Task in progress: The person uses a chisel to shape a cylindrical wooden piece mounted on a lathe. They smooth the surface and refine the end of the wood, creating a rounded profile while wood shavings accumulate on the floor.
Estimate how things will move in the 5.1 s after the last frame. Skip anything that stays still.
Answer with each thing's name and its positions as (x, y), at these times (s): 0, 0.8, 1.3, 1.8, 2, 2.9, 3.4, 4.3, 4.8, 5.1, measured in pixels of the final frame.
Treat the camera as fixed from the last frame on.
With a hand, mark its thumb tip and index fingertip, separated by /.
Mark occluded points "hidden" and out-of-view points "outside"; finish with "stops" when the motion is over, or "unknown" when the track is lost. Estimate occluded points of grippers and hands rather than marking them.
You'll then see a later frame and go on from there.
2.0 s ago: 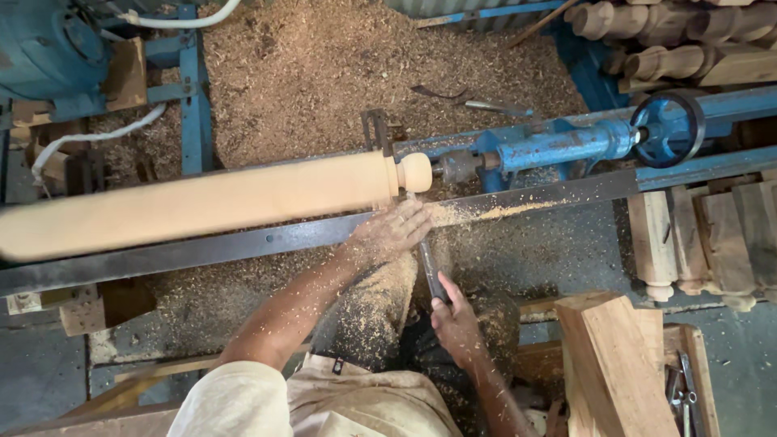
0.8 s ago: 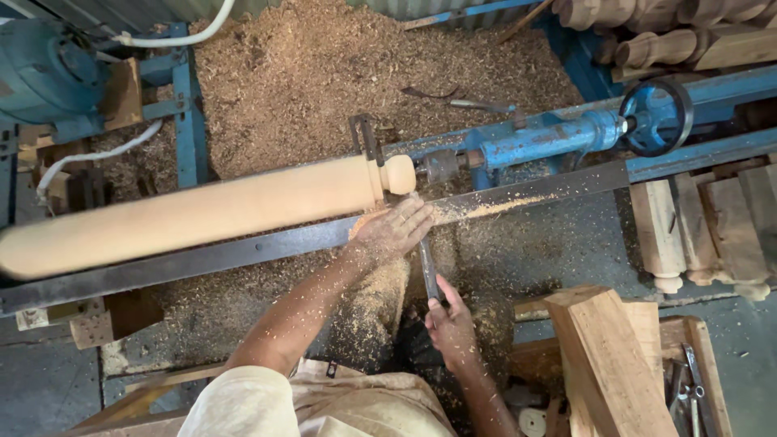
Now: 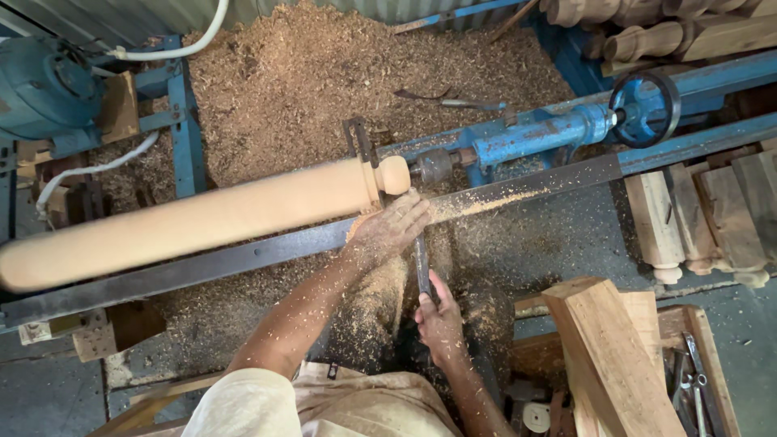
long steel turning gouge: (421, 262) (428, 263) (428, 261) (428, 262) (425, 267) (409, 278) (403, 274) stops
left hand: (407, 231)/(424, 212) (404, 226)/(430, 210) (407, 230)/(425, 208) (407, 231)/(428, 211) (400, 243)/(425, 222) (383, 247)/(401, 229) (383, 249)/(398, 231) (387, 246)/(399, 226) stops
right hand: (421, 297)/(430, 273) (428, 295)/(437, 268) (428, 294)/(436, 268) (429, 294)/(438, 268) (428, 300)/(435, 273) (415, 309)/(419, 281) (409, 309)/(414, 283) stops

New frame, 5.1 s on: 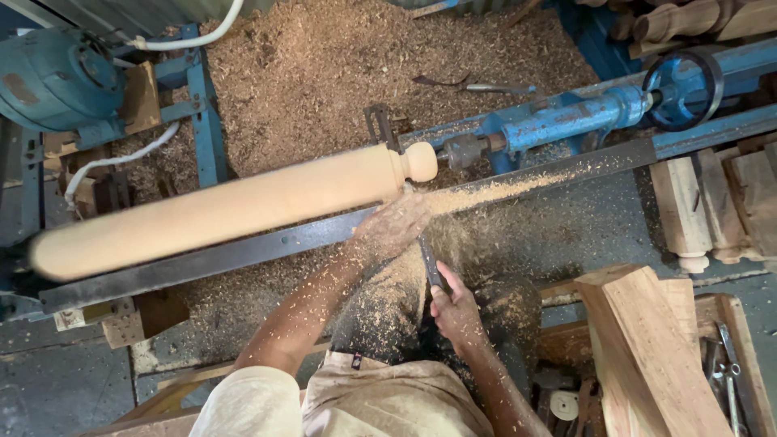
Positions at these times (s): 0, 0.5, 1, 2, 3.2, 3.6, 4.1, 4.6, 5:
long steel turning gouge: (429, 260) (429, 257) (492, 283) (496, 397) outside outside hidden hidden hidden
flat steel chisel: hidden hidden hidden (763, 407) (700, 329) (717, 335) hidden hidden hidden
left hand: (413, 229)/(428, 211) (414, 226)/(434, 211) (376, 270)/(388, 253) (371, 326)/(366, 295) unknown
right hand: (433, 292)/(439, 265) (433, 295)/(441, 267) (495, 344)/(511, 314) outside/(526, 434) (712, 366)/(712, 361) (711, 352)/(715, 356) (706, 362)/(726, 346) (608, 370)/(621, 349) (533, 368)/(544, 344)

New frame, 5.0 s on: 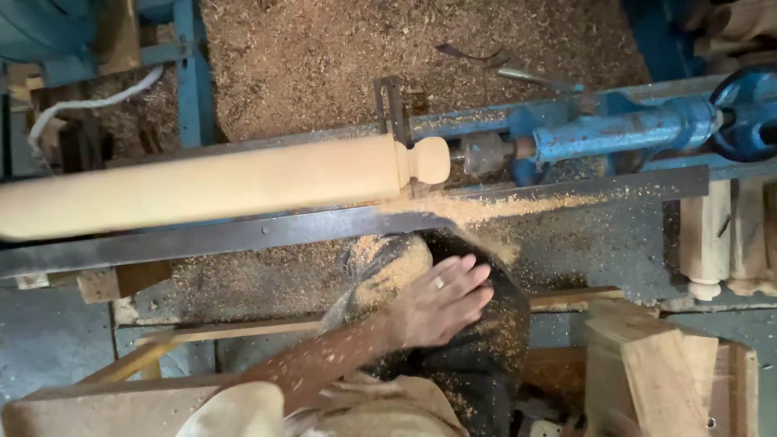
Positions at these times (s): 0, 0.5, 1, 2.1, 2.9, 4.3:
flat steel chisel: hidden (449, 267) (449, 262) (455, 260) (460, 248) (459, 248)
left hand: (477, 313)/(487, 290) (419, 265)/(452, 251) (419, 260)/(443, 240) (420, 254)/(446, 232) (417, 252)/(447, 228) (426, 247)/(454, 224)
right hand: (518, 401)/(534, 373) (460, 297)/(454, 280) (460, 294)/(457, 265) (465, 287)/(464, 258) (477, 275)/(470, 245) (477, 268)/(468, 247)

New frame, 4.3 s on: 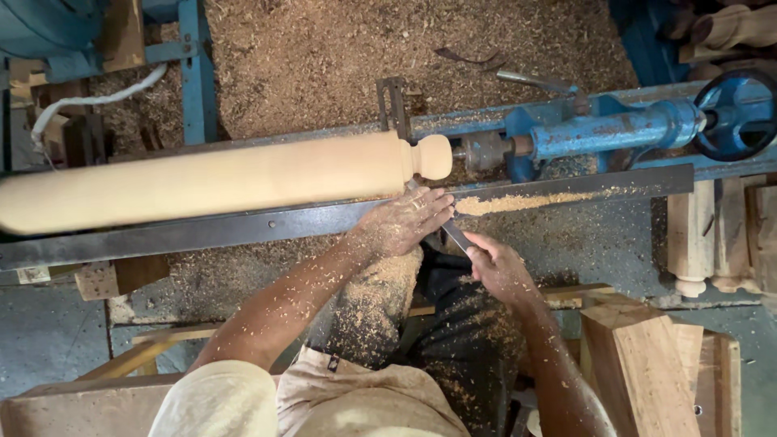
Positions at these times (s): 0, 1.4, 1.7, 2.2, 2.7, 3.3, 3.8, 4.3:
flat steel chisel: (454, 233) (439, 244) (430, 249) (421, 255) (437, 243) (445, 237) stops
left hand: (423, 232)/(449, 208) (430, 245)/(435, 214) (429, 243)/(431, 214) (427, 242)/(429, 217) (429, 244)/(433, 214) (430, 243)/(440, 210) (430, 243)/(441, 209) (425, 246)/(446, 220)
right hand: (471, 251)/(463, 232) (445, 262)/(445, 243) (433, 267)/(436, 248) (418, 270)/(424, 249) (445, 263)/(443, 244) (458, 257)/(457, 239) (462, 255)/(458, 235) (454, 261)/(447, 257)

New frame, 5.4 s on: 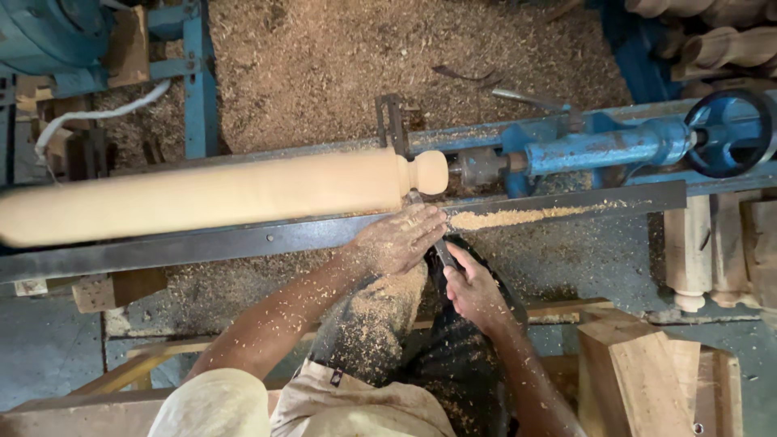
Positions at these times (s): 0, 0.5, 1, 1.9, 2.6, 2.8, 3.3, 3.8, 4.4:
flat steel chisel: (442, 251) (446, 246) (447, 243) (437, 249) (422, 266) (417, 263) (407, 261) stops
left hand: (419, 253)/(442, 226) (417, 254)/(444, 225) (417, 252)/(444, 221) (425, 257)/(435, 226) (420, 255)/(426, 230) (419, 251)/(426, 230) (402, 243)/(419, 228) stops
right hand: (446, 272)/(446, 247) (459, 262)/(452, 243) (459, 258)/(454, 239) (445, 265)/(445, 245) (418, 274)/(425, 255) (414, 274)/(420, 256) (402, 290)/(416, 260) (390, 289)/(410, 262) (387, 292)/(409, 262)

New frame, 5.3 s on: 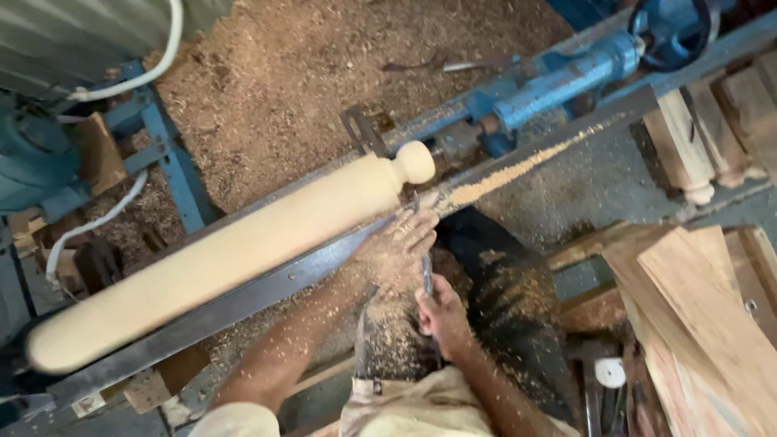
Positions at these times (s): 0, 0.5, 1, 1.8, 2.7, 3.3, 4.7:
flat steel chisel: (426, 267) (421, 257) (422, 259) (424, 260) (440, 260) (451, 251) (434, 262)
left hand: (415, 261)/(432, 229) (413, 245)/(433, 224) (416, 256)/(432, 224) (414, 264)/(432, 222) (423, 245)/(438, 218) (427, 245)/(449, 222) (417, 247)/(437, 220)
right hand: (421, 290)/(419, 277) (417, 281)/(422, 251) (418, 277)/(425, 252) (417, 280)/(427, 256) (443, 281)/(443, 259) (463, 279)/(458, 256) (434, 285)/(435, 261)

